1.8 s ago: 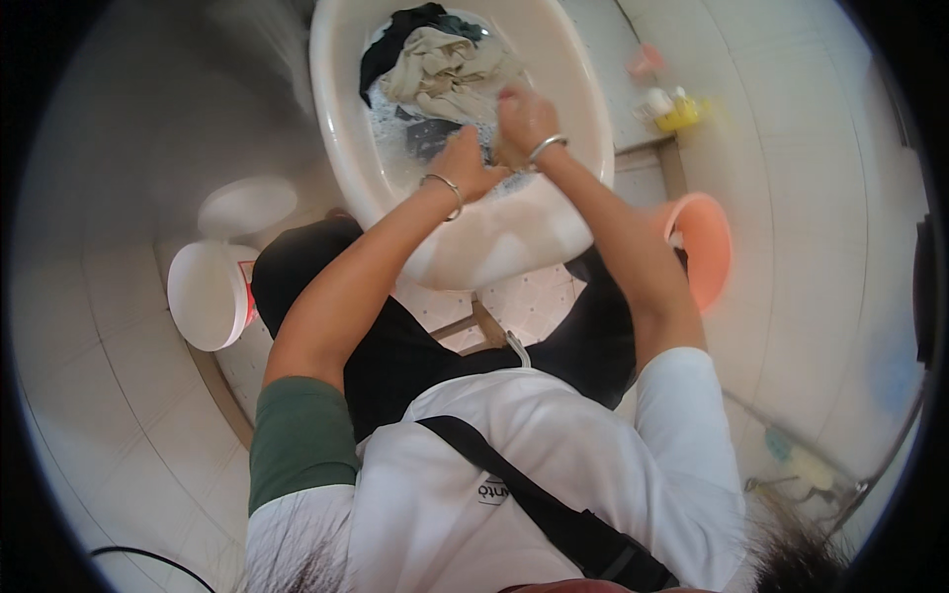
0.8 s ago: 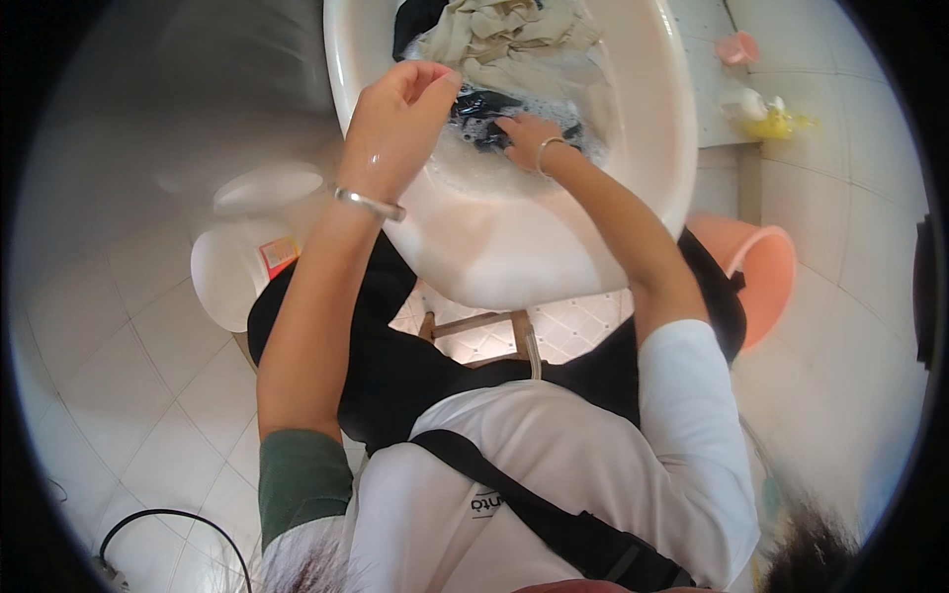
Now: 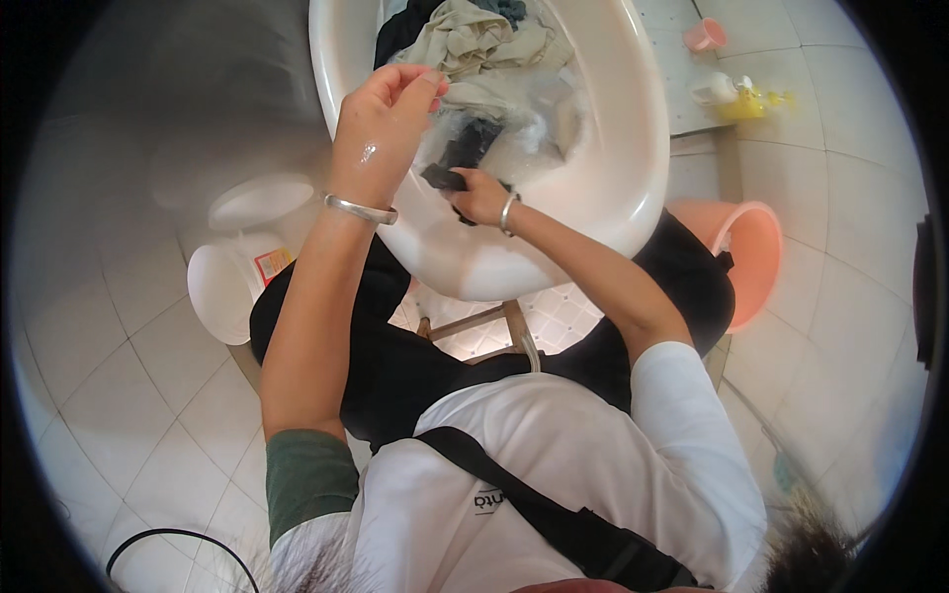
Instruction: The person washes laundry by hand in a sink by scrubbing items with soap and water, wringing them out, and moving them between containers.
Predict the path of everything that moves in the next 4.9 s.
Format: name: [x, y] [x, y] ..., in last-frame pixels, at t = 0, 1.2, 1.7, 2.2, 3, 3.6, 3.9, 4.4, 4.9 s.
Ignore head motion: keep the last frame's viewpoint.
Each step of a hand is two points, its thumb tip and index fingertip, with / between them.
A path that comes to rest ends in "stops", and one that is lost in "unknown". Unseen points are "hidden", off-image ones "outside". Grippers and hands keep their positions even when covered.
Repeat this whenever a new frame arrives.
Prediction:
beige shorts: [477, 47] [477, 83] [460, 39] [478, 70] [466, 102] [460, 86] [469, 131] [487, 172] [501, 177]
dark gray garment: [457, 160] [411, 147] [411, 147] [411, 147] [411, 147] [411, 147] [411, 147] hidden hidden
left hand: [433, 74]/[439, 80] [425, 78]/[430, 83] [435, 81]/[415, 62] [473, 113]/[480, 108] [490, 171]/[476, 138] [479, 136]/[470, 113] [476, 110]/[459, 88] [474, 125]/[464, 103] [489, 145]/[483, 147]
right hand: [443, 192]/[445, 189] [504, 165]/[524, 138] outside [553, 45]/[571, 15] [494, 162]/[494, 149] [472, 119]/[476, 109] [492, 152]/[493, 149] [486, 151]/[488, 142] [487, 134]/[492, 140]

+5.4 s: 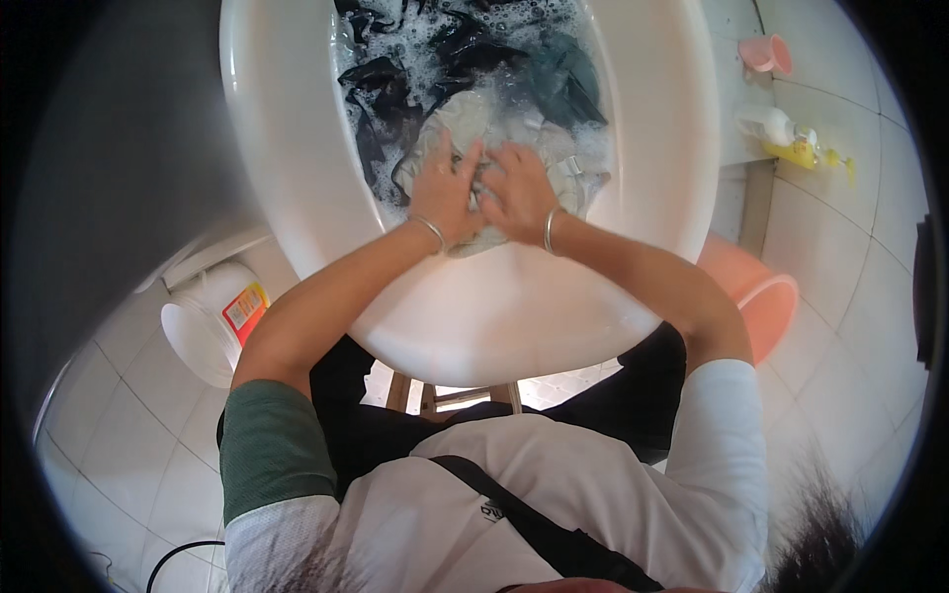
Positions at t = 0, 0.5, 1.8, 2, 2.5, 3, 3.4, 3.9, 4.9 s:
beige shorts: [482, 160] [489, 192] [481, 147] [478, 152] [455, 236] [462, 215] [475, 157] [486, 120] [470, 386]
left hand: [479, 199]/[469, 138] [466, 143]/[459, 126] [463, 237]/[457, 208] [429, 234]/[433, 213] unknown
right hand: [486, 196]/[487, 177] [469, 100]/[474, 104] [535, 226]/[527, 193] [533, 236]/[526, 202] unknown

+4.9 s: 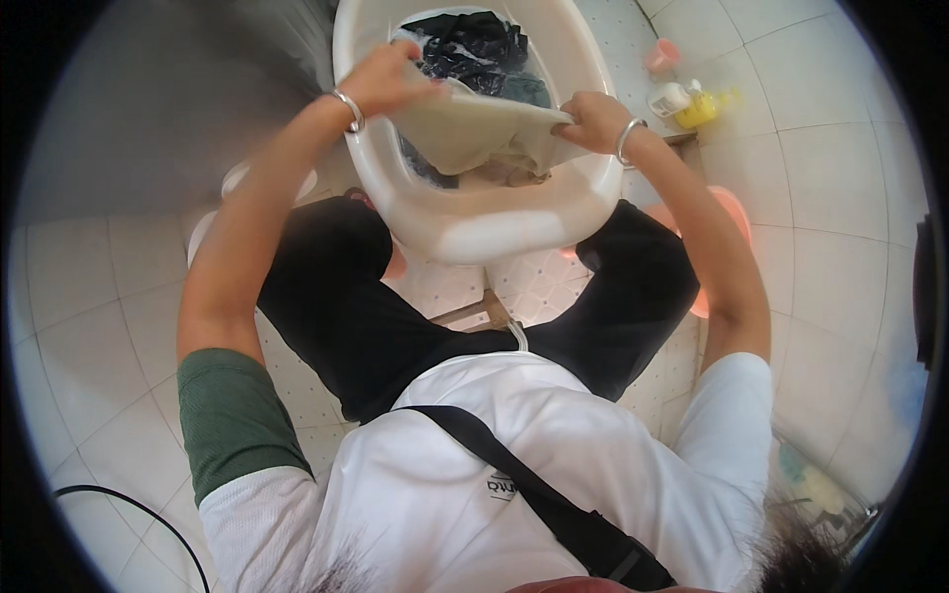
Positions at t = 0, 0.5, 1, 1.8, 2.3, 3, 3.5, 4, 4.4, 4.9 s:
beige shorts: [477, 130] [479, 121] [456, 110] [450, 139] [448, 131] [513, 191] [511, 185] [475, 136] [491, 146] [491, 134]
left hand: [426, 77]/[414, 65] [445, 74]/[487, 89] [479, 127]/[487, 135] [429, 88]/[445, 89] [377, 73]/[397, 68] [477, 222]/[487, 196] [493, 212]/[485, 197] [465, 106]/[483, 121] [488, 105]/[488, 118] [486, 107]/[488, 103]
right hand: [563, 138]/[568, 117] [494, 108]/[496, 93] [462, 130]/[469, 134] [484, 171]/[473, 190] [514, 147]/[501, 142] [595, 177]/[591, 172] [569, 233]/[577, 213] [468, 131]/[476, 130] [518, 94]/[520, 107] [502, 105]/[512, 93]

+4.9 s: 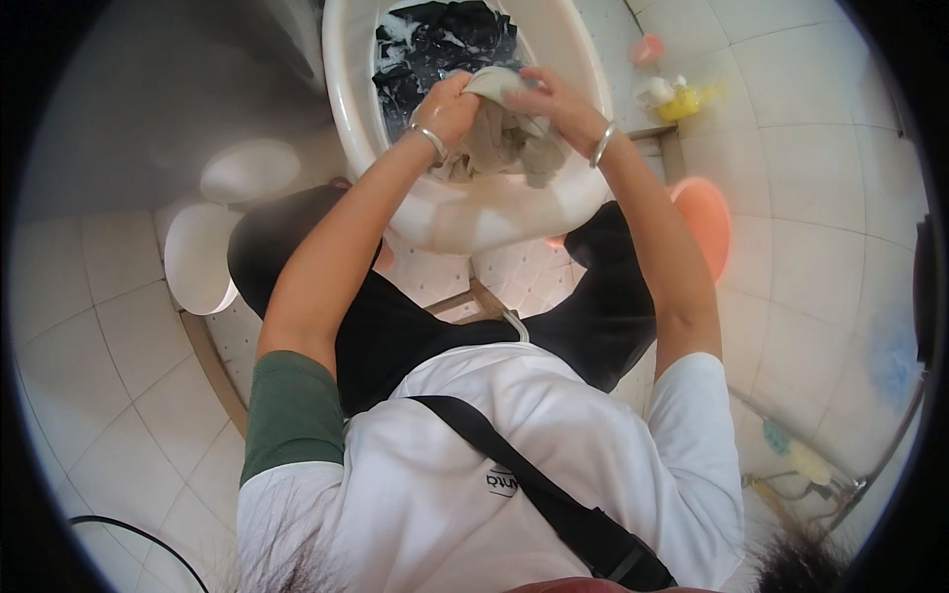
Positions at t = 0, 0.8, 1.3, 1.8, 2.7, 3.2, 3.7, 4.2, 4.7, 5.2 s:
beige shorts: [501, 126] [516, 80] [475, 128] [486, 110] [511, 107] [467, 145] [470, 106] [476, 96] [489, 99] [521, 110]
left hand: [488, 98]/[489, 94] [445, 61]/[461, 60] [470, 79]/[486, 94] [453, 37]/[487, 56] [448, 101]/[457, 87] [459, 66]/[482, 87] [428, 37]/[469, 54] [426, 18]/[436, 32] [414, 35]/[392, 60] [473, 101]/[441, 62]
right hand: [509, 97]/[513, 85] [603, 42]/[590, 43] [470, 66]/[484, 73] [539, 80]/[550, 75] [582, 67]/[566, 67] [441, 91]/[455, 89] [514, 123]/[524, 107] [553, 101]/[543, 94] [597, 72]/[576, 70] [611, 69]/[585, 62]

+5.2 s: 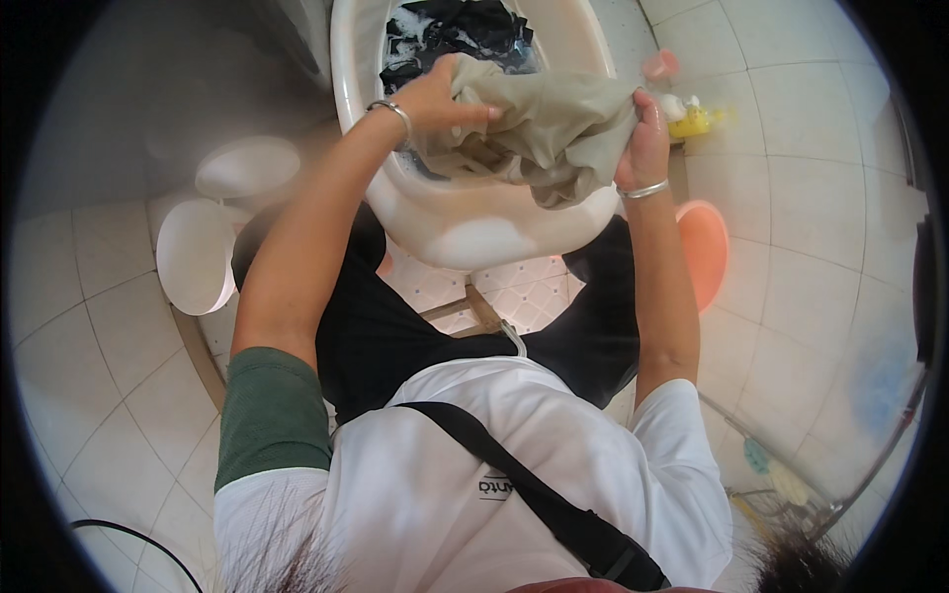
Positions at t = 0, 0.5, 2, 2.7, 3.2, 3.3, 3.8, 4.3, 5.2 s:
beige shorts: [541, 125] [498, 134] [527, 138] [507, 136] [487, 179] [484, 179] [469, 165] [462, 158] [463, 118]
left hand: [492, 110]/[460, 64] [473, 77]/[461, 81] [465, 116]/[474, 103] [478, 93]/[491, 108] [512, 134]/[513, 150] [504, 138]/[506, 158] [515, 179]/[509, 199] [521, 172]/[509, 194] [448, 101]/[450, 48]
right hand: [638, 92]/[613, 82] [570, 144]/[562, 136] [594, 111]/[578, 104] [483, 114]/[482, 125] [487, 177]/[475, 151] [482, 177]/[486, 150] [479, 166]/[471, 170] [478, 180]/[474, 185] [481, 123]/[487, 97]

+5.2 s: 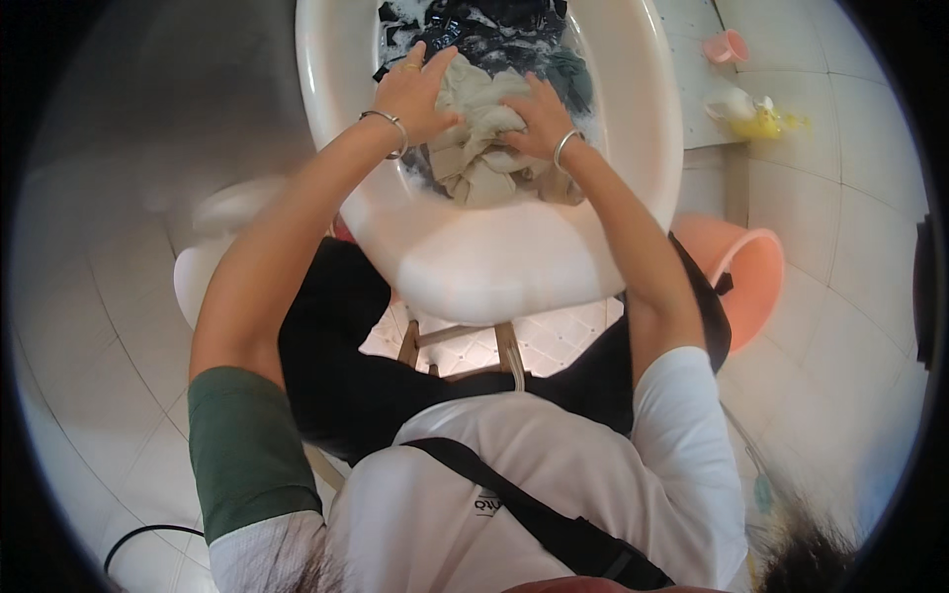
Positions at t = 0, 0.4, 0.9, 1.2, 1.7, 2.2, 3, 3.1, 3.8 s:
beige shorts: [477, 130] [479, 142] [482, 127] [480, 146] [486, 136] [484, 137] [481, 144] [478, 144] [482, 214]
left hand: [454, 115]/[449, 48] [469, 181]/[468, 135] [487, 85]/[464, 70] [480, 178]/[476, 132] [493, 88]/[472, 68] [491, 160]/[476, 147] [467, 74]/[463, 52] [481, 58]/[479, 35] [542, 208]/[543, 134]
right hand: [501, 132]/[508, 98] [473, 169]/[484, 141] [490, 64]/[501, 61] [483, 164]/[490, 136] [497, 78]/[497, 82] [490, 143]/[494, 137] [468, 135]/[491, 66] [468, 119]/[485, 46] unknown

